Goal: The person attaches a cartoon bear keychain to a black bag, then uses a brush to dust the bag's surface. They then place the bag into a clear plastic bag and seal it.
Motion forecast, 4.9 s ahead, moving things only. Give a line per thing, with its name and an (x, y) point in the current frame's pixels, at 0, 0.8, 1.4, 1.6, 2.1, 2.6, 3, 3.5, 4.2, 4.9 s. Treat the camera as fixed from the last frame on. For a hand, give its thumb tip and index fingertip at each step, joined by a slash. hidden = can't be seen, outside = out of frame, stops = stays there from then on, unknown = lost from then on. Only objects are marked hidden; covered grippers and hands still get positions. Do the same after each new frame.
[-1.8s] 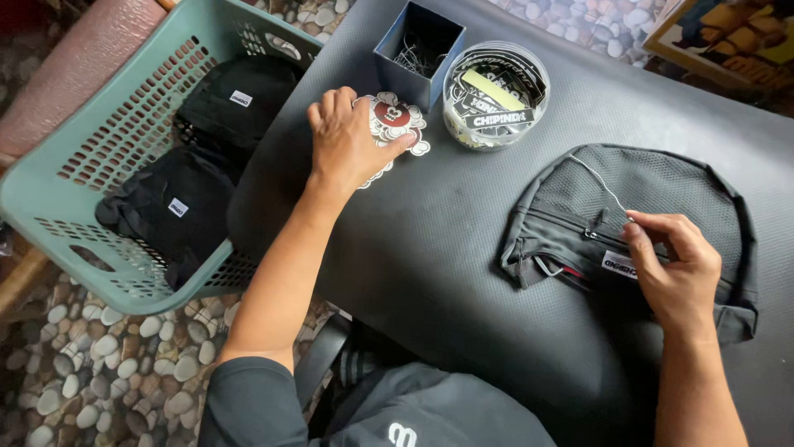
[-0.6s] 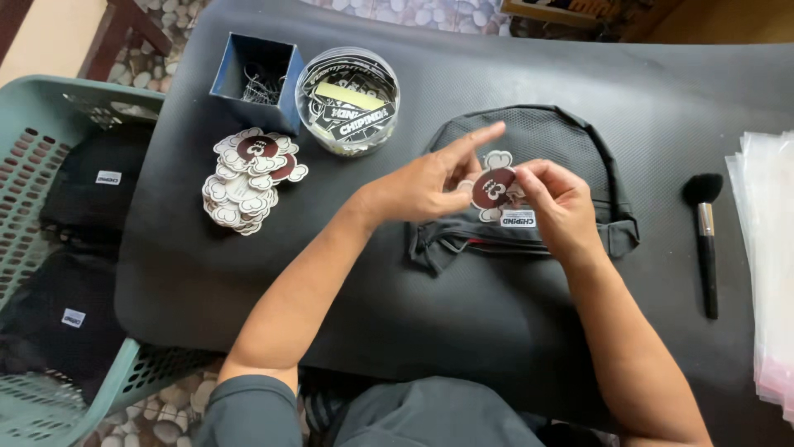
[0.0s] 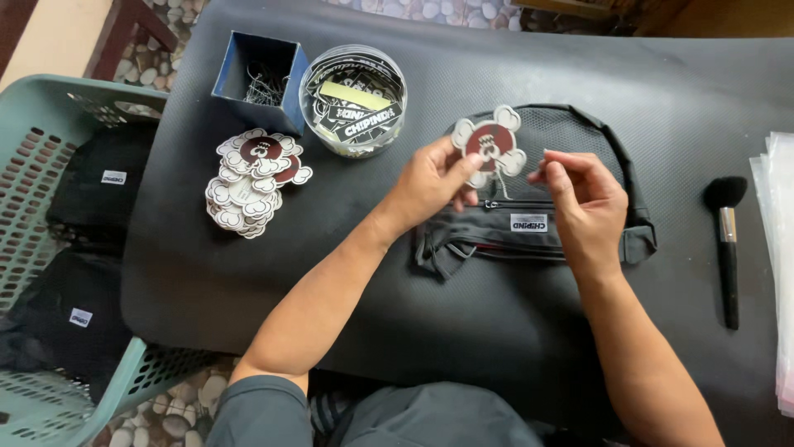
cartoon bear tag: (489, 147) (495, 149) (497, 152) (498, 152) (499, 153) (500, 155) (504, 149) (500, 154) (476, 193) (464, 201)
thin tag string: (501, 181) (495, 186) (491, 183) (490, 183) (485, 182) (483, 184) (496, 176) (494, 185) (488, 204) (472, 213)
left hand: (482, 155)/(485, 155) (485, 164)/(481, 168) (490, 163)/(480, 175) (489, 163)/(480, 176) (488, 162)/(483, 176) (489, 162)/(486, 174) (500, 184)/(502, 160) (494, 183)/(494, 166) (442, 212)/(446, 210) (425, 230)/(437, 224)
right hand: (552, 164)/(548, 154) (507, 184)/(515, 173) (497, 184)/(503, 176) (495, 183)/(499, 176) (489, 184)/(490, 178) (491, 186)/(489, 182) (499, 177)/(495, 168) (494, 182)/(490, 171) (504, 216)/(494, 201) (483, 230)/(479, 212)

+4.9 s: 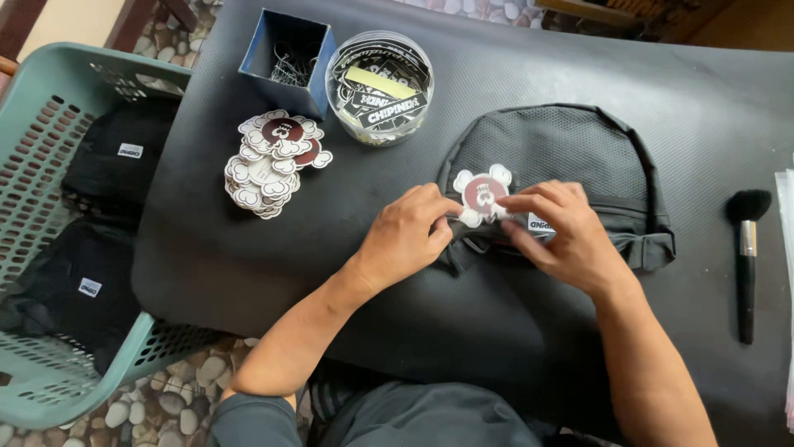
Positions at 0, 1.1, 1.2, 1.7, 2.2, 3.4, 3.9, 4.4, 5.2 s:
thin tag string: (493, 207) (461, 224) (461, 225) (461, 227) (454, 236) (447, 238) stops
left hand: (443, 222)/(455, 216) (439, 244)/(450, 229) (440, 246)/(451, 230) (443, 254)/(446, 252) (440, 230)/(437, 223) (434, 241)/(436, 241) (437, 247)/(440, 246) (440, 250)/(443, 246) (448, 255)/(446, 255)
right hand: (503, 225)/(500, 207) (472, 230)/(468, 232) (474, 230)/(470, 232) (472, 231)/(469, 230) (466, 237)/(466, 228) (464, 239)/(462, 238) (460, 239)/(461, 238) (457, 243)/(459, 235) (455, 241)/(451, 230)

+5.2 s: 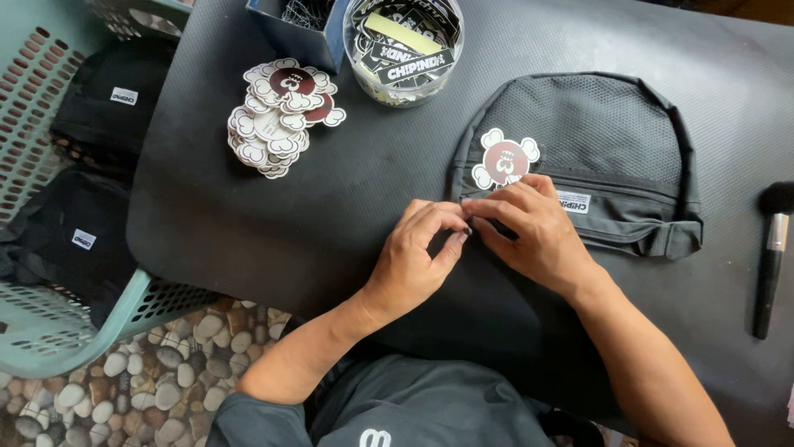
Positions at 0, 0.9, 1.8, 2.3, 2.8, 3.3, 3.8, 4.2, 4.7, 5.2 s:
cartoon bear tag: (506, 161) (506, 163) (498, 187) (496, 192) stops
thin tag string: (468, 220) (474, 216) (509, 199) (522, 197) (528, 187) (529, 183) (529, 184) (530, 184) (534, 186) (536, 187)
left hand: (467, 232)/(465, 231) (478, 227)/(473, 214) (488, 199)/(481, 200) (517, 194)/(511, 190) (524, 192)/(522, 186) (525, 190)/(524, 184) (522, 186)/(527, 181) (524, 181)/(527, 177) (526, 187)/(530, 184) (534, 202)/(536, 183)
right hand: (473, 217)/(471, 206) (479, 215)/(480, 208) (534, 197)/(530, 190) (523, 200)/(530, 194) (533, 190)/(535, 183) (531, 190)/(546, 162) (534, 190)/(559, 153) (538, 192)/(565, 150) (536, 190)/(570, 147) (544, 184)/(556, 155)

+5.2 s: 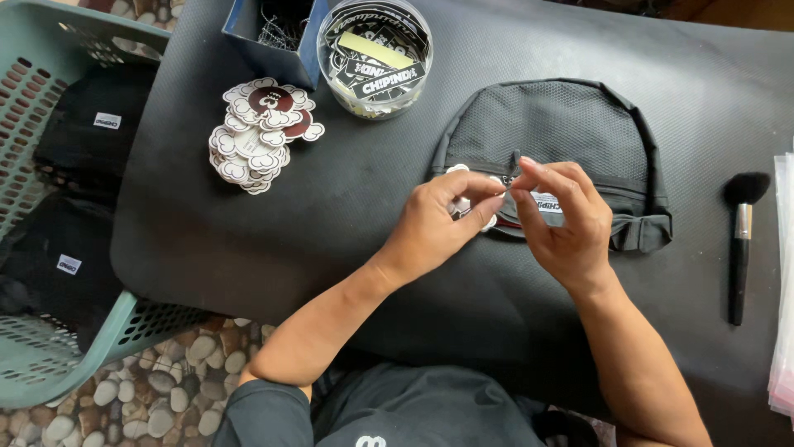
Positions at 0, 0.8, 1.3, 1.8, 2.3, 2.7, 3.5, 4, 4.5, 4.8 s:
thin tag string: (507, 187) (491, 190) (485, 197) (479, 191) (463, 198) (461, 201) stops
left hand: (506, 202)/(507, 184) (488, 197)/(492, 191) (471, 203)/(467, 199) (465, 201)/(462, 201) (459, 206)/(455, 203) (457, 211)/(453, 203) (464, 208)/(451, 205) (462, 207)/(453, 204) (456, 212)/(449, 209) (455, 214)/(448, 209)
right hand: (514, 184)/(522, 156) (504, 194)/(495, 198) (509, 194)/(504, 194) (499, 203)/(497, 208) (466, 215)/(472, 216) (467, 214)/(469, 218) (464, 214)/(465, 221) (461, 213)/(465, 220) (463, 211)/(467, 212) (462, 210)/(468, 210)

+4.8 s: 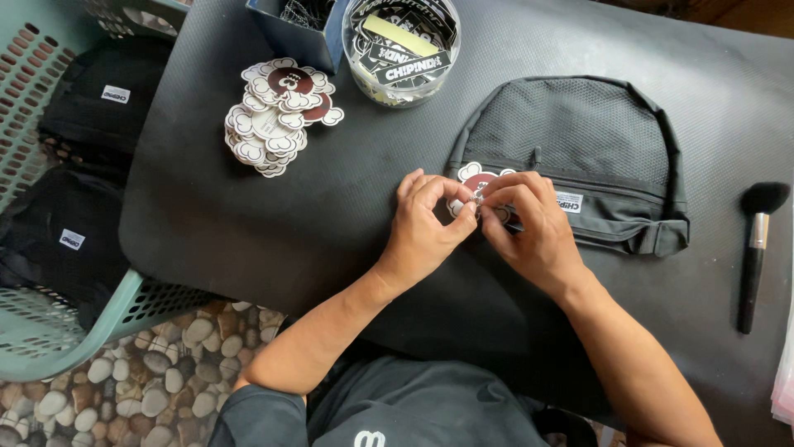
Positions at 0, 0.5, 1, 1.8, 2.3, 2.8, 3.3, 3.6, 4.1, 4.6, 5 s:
left hand: (474, 208)/(467, 203) (475, 211)/(468, 203) (476, 211)/(467, 203) (472, 205)/(454, 190) (472, 204)/(453, 192) (475, 206)/(463, 201) (474, 203)/(468, 207) (475, 208)/(467, 210) (480, 211)/(465, 207) (481, 214)/(463, 199) (478, 211)/(462, 192)
right hand: (483, 205)/(489, 205) (485, 203)/(489, 205) (485, 201)/(492, 203) (491, 201)/(502, 194) (479, 202)/(485, 197) (477, 209)/(484, 199) (477, 211)/(484, 205) (481, 210)/(487, 208) (485, 202)/(490, 204) stops

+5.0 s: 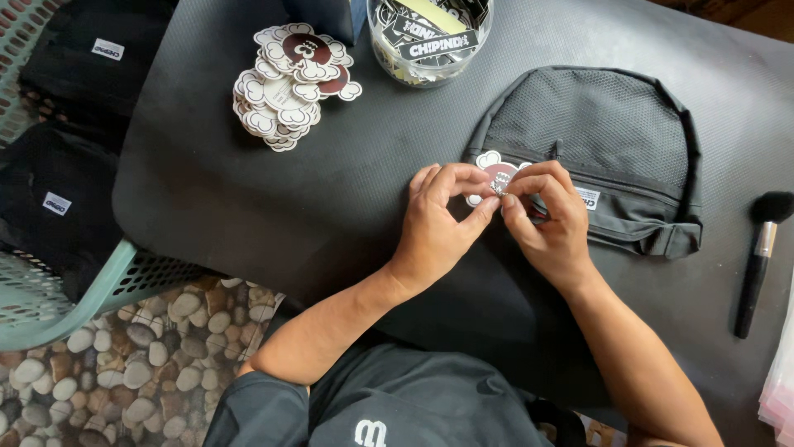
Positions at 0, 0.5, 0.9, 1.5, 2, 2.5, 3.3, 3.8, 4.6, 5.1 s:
left hand: (500, 203)/(485, 182) (493, 201)/(483, 180) (494, 204)/(484, 184) (499, 206)/(486, 186) (494, 201)/(490, 185) (487, 196)/(490, 186) (489, 202)/(485, 193) (490, 205)/(488, 192) (486, 196)/(484, 201) (483, 199)/(482, 197)

